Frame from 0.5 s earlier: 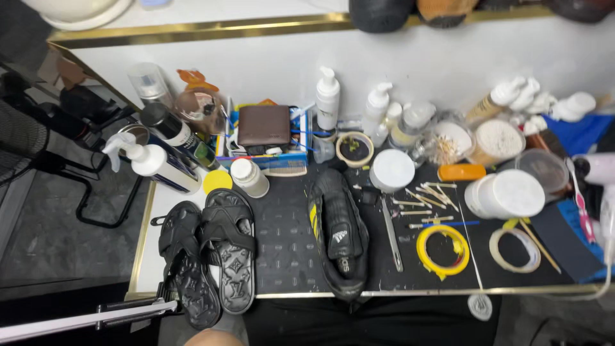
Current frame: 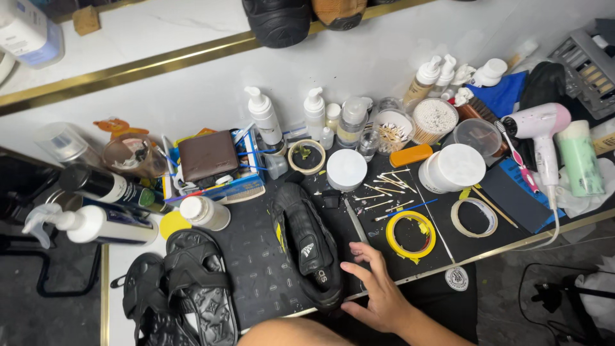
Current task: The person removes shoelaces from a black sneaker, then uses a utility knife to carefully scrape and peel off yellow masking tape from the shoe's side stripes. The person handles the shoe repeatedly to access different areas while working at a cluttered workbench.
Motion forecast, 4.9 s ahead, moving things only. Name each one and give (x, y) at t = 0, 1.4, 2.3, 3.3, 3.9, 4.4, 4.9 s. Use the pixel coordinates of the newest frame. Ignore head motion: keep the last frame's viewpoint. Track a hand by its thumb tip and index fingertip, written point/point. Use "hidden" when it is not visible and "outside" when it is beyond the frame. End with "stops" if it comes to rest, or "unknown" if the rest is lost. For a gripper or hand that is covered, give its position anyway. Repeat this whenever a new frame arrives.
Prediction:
black sneaker with side stripes: (307, 240) (286, 231) (291, 256) (310, 268) (292, 250) (282, 245) (274, 243)
left hand: (180, 263)/(172, 253) (291, 268)/(283, 261) (304, 299)/(299, 296) (297, 258)/(283, 253) (282, 289)/(257, 273) (249, 248)/(252, 237) (249, 248)/(241, 230)
right hand: (342, 304)/(345, 264) (321, 249)/(319, 229) (327, 227)/(324, 209) (334, 233)/(326, 207) (327, 228)/(335, 209) (402, 253)/(396, 247) (409, 272)/(403, 256)

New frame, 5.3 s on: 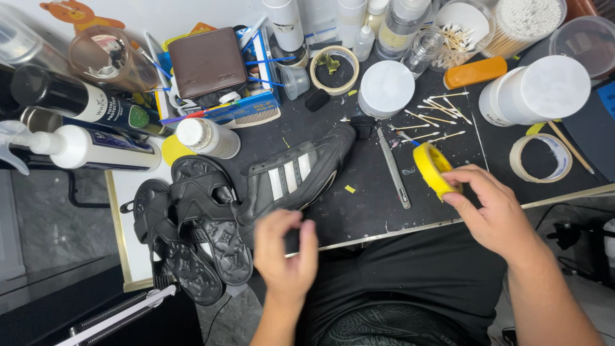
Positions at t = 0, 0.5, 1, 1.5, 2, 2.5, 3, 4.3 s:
yellow masking tape roll: (436, 172) (452, 164) (458, 165) (446, 155) (428, 177) (423, 165) (435, 149) (433, 155)
crumpled yellow tape scrap: hidden hidden hidden hidden hidden (434, 193) (426, 184) (399, 160)
left hand: (308, 220)/(296, 211) (375, 189)/(381, 174) (414, 169)/(410, 159) (423, 164)/(417, 157) (430, 156)/(434, 150) (432, 183)/(429, 177) (433, 188)/(426, 177) (413, 164)/(411, 155)
right hand: (448, 198)/(446, 178) (497, 176)/(486, 158) (503, 171)/(498, 152) (444, 180)/(458, 152) (456, 188)/(447, 159) (470, 171)/(455, 150) (473, 155)/(472, 134) (442, 180)/(457, 143)

